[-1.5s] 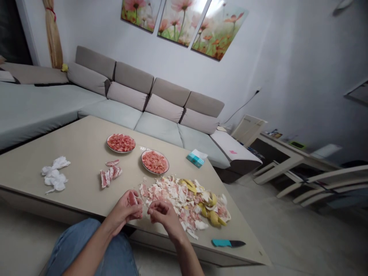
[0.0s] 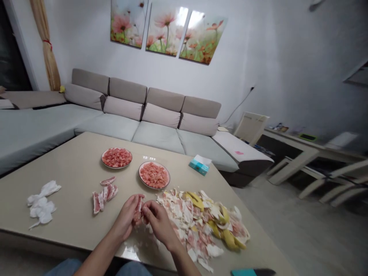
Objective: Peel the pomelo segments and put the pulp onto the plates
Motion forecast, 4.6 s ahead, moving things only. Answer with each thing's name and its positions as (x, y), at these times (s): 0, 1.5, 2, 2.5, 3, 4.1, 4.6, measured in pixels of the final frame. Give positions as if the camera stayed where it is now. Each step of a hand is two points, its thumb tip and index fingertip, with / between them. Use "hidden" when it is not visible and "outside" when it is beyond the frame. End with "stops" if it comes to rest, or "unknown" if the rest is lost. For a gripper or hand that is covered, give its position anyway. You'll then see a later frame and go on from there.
pink pomelo segment: (138, 209) (144, 198) (144, 199) (145, 200) (146, 196) (142, 193) (141, 194)
left hand: (141, 195)/(144, 197) (146, 185)/(146, 189) (146, 186)/(146, 189) (146, 186)/(146, 190) (148, 191)/(148, 189) (147, 194)/(146, 186) (147, 194)/(145, 190)
right hand: (144, 206)/(143, 213) (146, 204)/(143, 205) (146, 204)/(143, 206) (147, 207)/(146, 208) (147, 205)/(148, 207) (147, 197)/(146, 200) (150, 193)/(150, 198)

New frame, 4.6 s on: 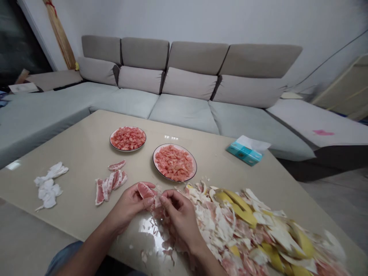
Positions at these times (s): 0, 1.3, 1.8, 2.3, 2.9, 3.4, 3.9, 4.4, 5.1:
pink pomelo segment: (148, 194) (153, 204) (156, 205) (156, 206) (159, 206) (155, 201) (156, 198) (153, 200) (146, 200)
left hand: (155, 197)/(154, 187) (153, 201)/(153, 193) (154, 200)/(154, 195) (158, 209)/(158, 203) (158, 207)/(157, 197) (155, 195)/(155, 195) (155, 196)/(153, 191) (154, 198)/(154, 192) (159, 202)/(158, 196)
right hand: (160, 195)/(162, 201) (162, 198)/(163, 205) (168, 198)/(166, 204) (165, 197)/(165, 203) (167, 195)/(166, 200) (168, 194)/(163, 190) (156, 203)/(156, 194) (163, 195)/(157, 194) (162, 193)/(157, 195)

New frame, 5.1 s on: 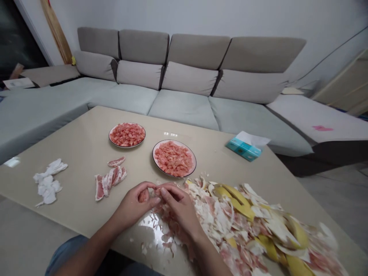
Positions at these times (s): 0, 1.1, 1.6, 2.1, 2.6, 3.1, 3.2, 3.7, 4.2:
pink pomelo segment: (146, 195) (135, 194) (139, 198) (139, 195) (151, 207) (145, 198) (145, 197) (147, 201) (149, 198)
small piece of pomelo pulp: hidden (158, 198) (159, 197) (159, 202) (180, 163) hidden hidden hidden hidden
left hand: (158, 197)/(158, 191) (148, 193)/(146, 201) (152, 199)/(149, 206) (151, 193)/(148, 202) (156, 210)/(167, 205) (157, 199)/(159, 203) (159, 198)/(157, 200) (162, 207)/(163, 199) (160, 204)/(159, 194)
right hand: (162, 188)/(156, 191) (158, 203)/(154, 200) (155, 201)/(152, 190) (156, 201)/(158, 206) (181, 165)/(181, 160) (169, 186)/(163, 175) (170, 187)/(166, 172) (170, 195)/(164, 178) (163, 200)/(161, 200)

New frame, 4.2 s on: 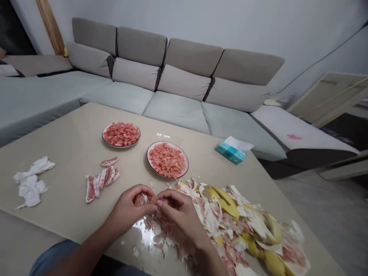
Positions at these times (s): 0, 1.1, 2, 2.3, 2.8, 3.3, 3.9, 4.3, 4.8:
pink pomelo segment: (144, 199) (145, 200) (137, 189) (139, 192) (144, 198) (138, 191) (138, 192) (143, 196) (141, 196)
left hand: (154, 205)/(153, 196) (157, 201)/(156, 199) (147, 187)/(148, 186) (151, 193)/(151, 190) (151, 194)/(152, 195) (151, 191)/(151, 189) (150, 191)/(150, 190) (147, 190)/(148, 189) (150, 192)/(149, 193)
right hand: (157, 202)/(156, 201) (157, 197)/(157, 202) (151, 188)/(151, 181) (150, 191)/(152, 192) (154, 190)/(157, 196) (165, 168)/(163, 166) (153, 191)/(155, 194) (158, 191)/(158, 192) (149, 198)/(145, 189)

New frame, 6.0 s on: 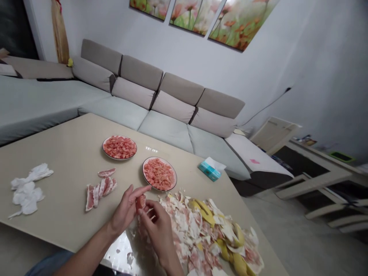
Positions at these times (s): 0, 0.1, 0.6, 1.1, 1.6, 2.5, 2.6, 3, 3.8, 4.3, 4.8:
pink pomelo segment: (141, 202) (142, 207) (150, 212) (153, 218) (154, 213) (153, 214) (153, 215) (156, 220) (155, 229) (156, 227) (155, 224)
left hand: (135, 184)/(151, 186) (138, 188)/(154, 191) (156, 212)/(154, 208) (156, 214)/(155, 215) (159, 223)/(156, 209) (159, 224)/(153, 209) (159, 226)/(154, 210) (161, 231)/(156, 215) (161, 218)/(163, 215) (160, 217)/(163, 217) (161, 220)/(162, 212)
right hand: (141, 211)/(141, 205) (144, 210)/(142, 209) (156, 215)/(151, 215) (157, 217)/(154, 224) (160, 218)/(156, 219) (158, 222)/(155, 223) (158, 223)/(155, 223) (159, 226)/(160, 231) (163, 226)/(164, 233) (169, 230)/(169, 237) (164, 221)/(164, 226)

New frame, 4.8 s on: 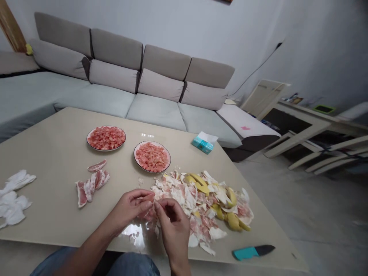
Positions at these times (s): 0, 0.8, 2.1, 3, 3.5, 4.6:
pink pomelo segment: (148, 207) (146, 209) (142, 202) (145, 207) (147, 210) (150, 210)
left hand: (153, 203)/(155, 195) (150, 199)/(154, 198) (151, 206)/(148, 200) (152, 212)/(154, 211) (153, 213)/(156, 212) (156, 217)/(153, 210)
right hand: (156, 202)/(157, 207) (159, 207)/(161, 210) (179, 205)/(172, 204) (156, 209)/(153, 212) (164, 210)/(164, 199) (156, 214)/(155, 209)

